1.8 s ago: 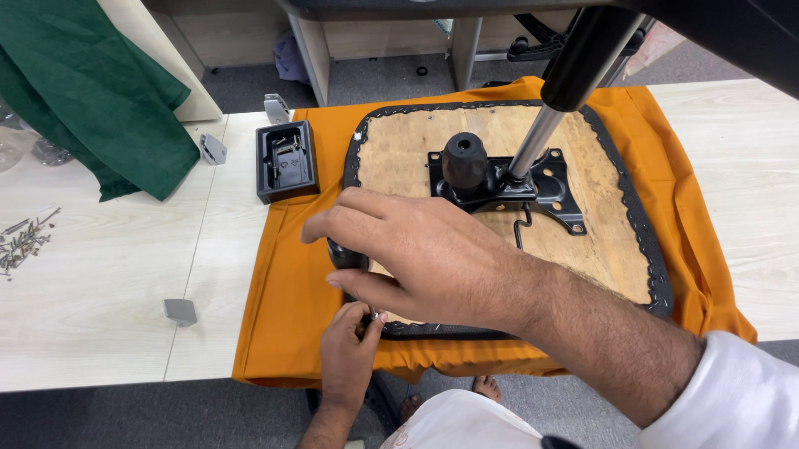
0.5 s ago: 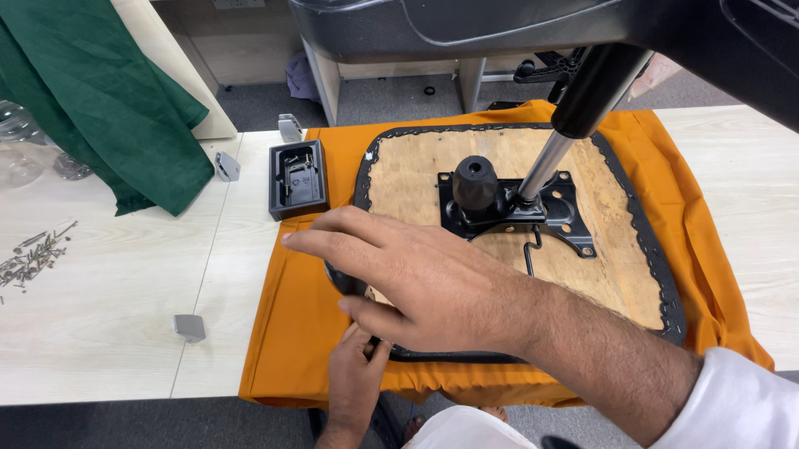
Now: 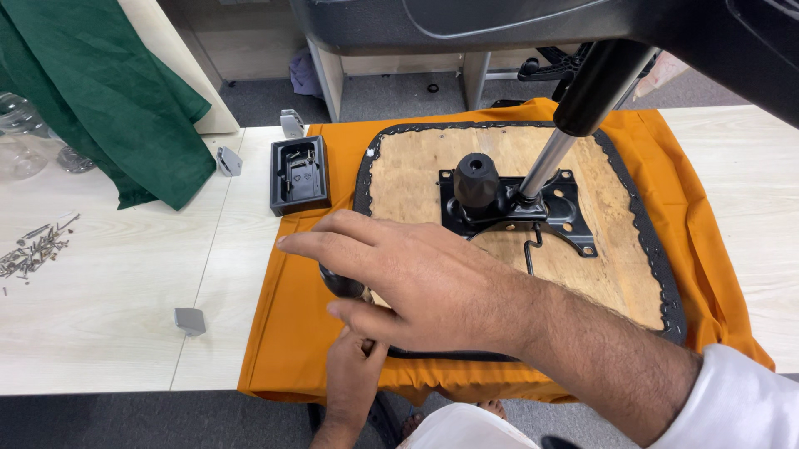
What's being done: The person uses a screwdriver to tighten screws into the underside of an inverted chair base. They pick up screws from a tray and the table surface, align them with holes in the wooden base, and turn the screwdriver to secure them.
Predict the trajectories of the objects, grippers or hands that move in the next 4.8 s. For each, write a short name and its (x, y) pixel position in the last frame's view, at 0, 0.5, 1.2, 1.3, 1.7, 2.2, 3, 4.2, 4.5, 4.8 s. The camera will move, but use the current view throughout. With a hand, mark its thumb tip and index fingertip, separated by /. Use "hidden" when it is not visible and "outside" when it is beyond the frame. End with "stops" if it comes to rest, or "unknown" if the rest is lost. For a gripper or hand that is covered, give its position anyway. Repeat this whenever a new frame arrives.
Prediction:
right hand: (337, 310)/(296, 247) (339, 312)/(296, 245) (340, 314)/(301, 248) (341, 307)/(298, 240) (348, 293)/(307, 242) (341, 289)/(294, 222) (337, 293)/(285, 220) (337, 302)/(295, 215) (331, 301)/(299, 238) (329, 298)/(282, 213)

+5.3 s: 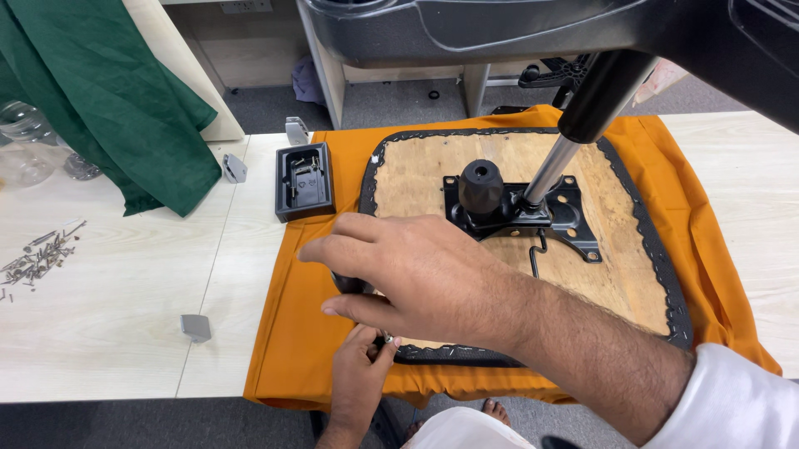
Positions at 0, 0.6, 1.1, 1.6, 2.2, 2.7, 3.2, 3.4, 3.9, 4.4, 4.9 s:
black-handled screwdriver: (355, 284) (351, 275) (346, 267) (338, 267) (338, 268) (341, 279) (342, 288) (353, 285) (354, 281) (357, 282) (362, 305)
right hand: (336, 306)/(310, 250) (330, 293)/(310, 251) (346, 278)/(301, 221) (343, 275)/(291, 222) (340, 277)/(288, 223) (320, 306)/(302, 255) (332, 309)/(298, 256) (338, 307)/(316, 255) (341, 298)/(300, 232) (343, 304)/(302, 256) (347, 283)/(293, 235)

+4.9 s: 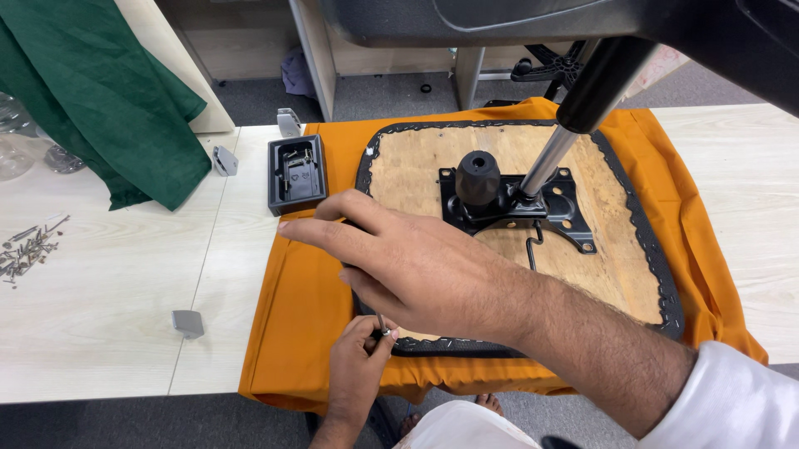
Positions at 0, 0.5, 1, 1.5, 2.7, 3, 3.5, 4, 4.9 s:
black-handled screwdriver: (362, 297) (364, 294) (351, 269) (365, 274) (373, 276) (379, 270) (381, 267) (380, 265) (376, 258)
left hand: (395, 334)/(391, 331) (395, 334)/(393, 329) (396, 334)/(390, 332) (397, 336)/(391, 330) (392, 331)/(386, 313) stops
right hand: (346, 275)/(291, 225) (345, 272)/(301, 225) (336, 289)/(303, 226) (353, 296)/(318, 232) (347, 296)/(319, 228) (354, 295)/(339, 237) (367, 289)/(346, 240) (362, 289)/(334, 223) (375, 271)/(324, 198)

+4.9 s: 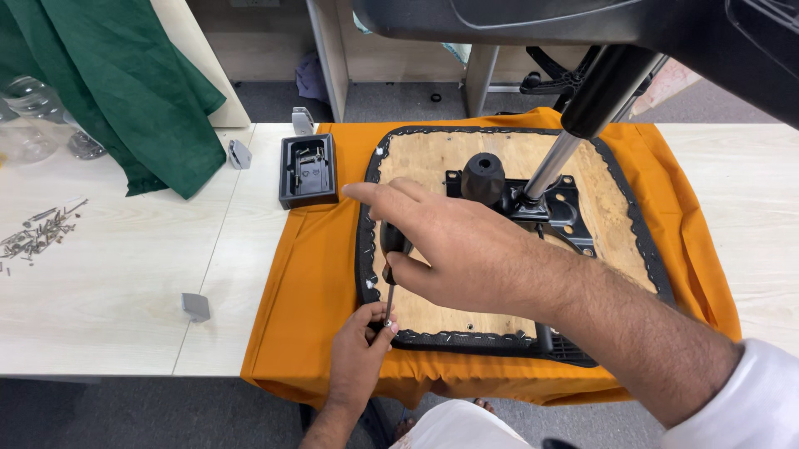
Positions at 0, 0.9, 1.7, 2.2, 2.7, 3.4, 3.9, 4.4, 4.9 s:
black-handled screwdriver: (393, 247) (386, 255) (401, 253) (390, 253) (390, 253) (391, 253) (398, 251) (411, 250) (399, 253)
right hand: (392, 259)/(348, 186) (370, 274)/(338, 207) (383, 272)/(354, 208) (370, 270)/(343, 215) (373, 270)/(346, 209) (376, 271)/(345, 194) (376, 271)/(363, 220) (392, 267)/(374, 206) (379, 273)/(353, 210)

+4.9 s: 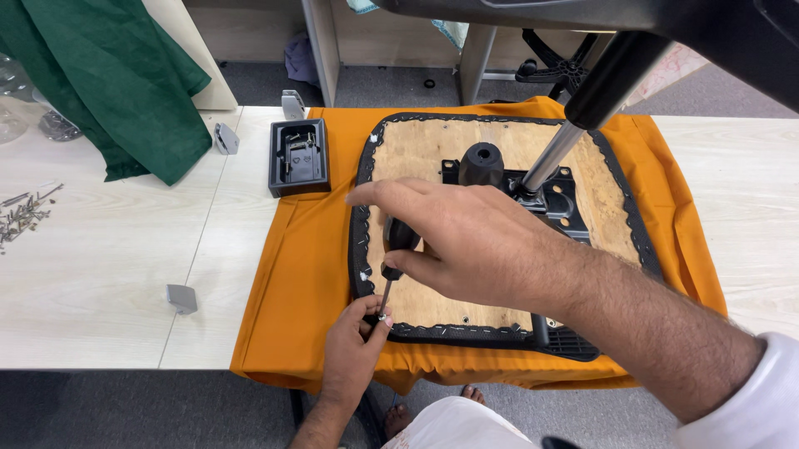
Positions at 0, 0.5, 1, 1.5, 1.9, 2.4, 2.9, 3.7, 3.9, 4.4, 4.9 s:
black-handled screwdriver: (401, 242) (390, 243) (391, 243) (381, 248) (379, 248) (374, 254) (383, 249) (382, 254) (377, 248) (385, 248) (385, 250)
right hand: (380, 263)/(352, 196) (376, 261)/(340, 177) (379, 263)/(353, 207) (367, 273)/(363, 225) (365, 270)/(327, 199) (365, 271)/(332, 217) (367, 271)/(334, 201) (356, 277)/(337, 214) (372, 269)/(338, 209) (373, 267)/(334, 207) (370, 265)/(322, 197)

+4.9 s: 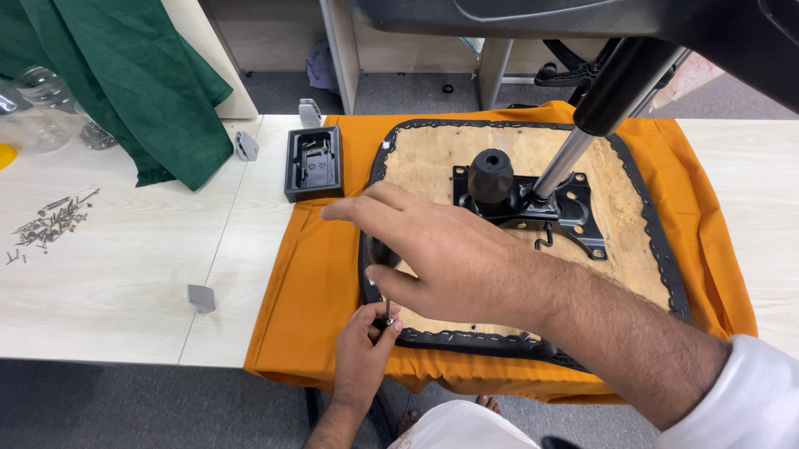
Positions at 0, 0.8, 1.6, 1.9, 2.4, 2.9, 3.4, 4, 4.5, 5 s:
black-handled screwdriver: (382, 256) (379, 261) (384, 263) (384, 262) (393, 267) (407, 251) (394, 261) (378, 258) (382, 252) (399, 259)
right hand: (368, 270)/(322, 205) (371, 284)/(321, 202) (376, 283)/(343, 217) (377, 287)/(357, 235) (377, 296)/(366, 242) (406, 280)/(398, 227) (381, 280)/(336, 221) (364, 275)/(333, 215) (379, 268)/(344, 209) (390, 278)/(359, 221)

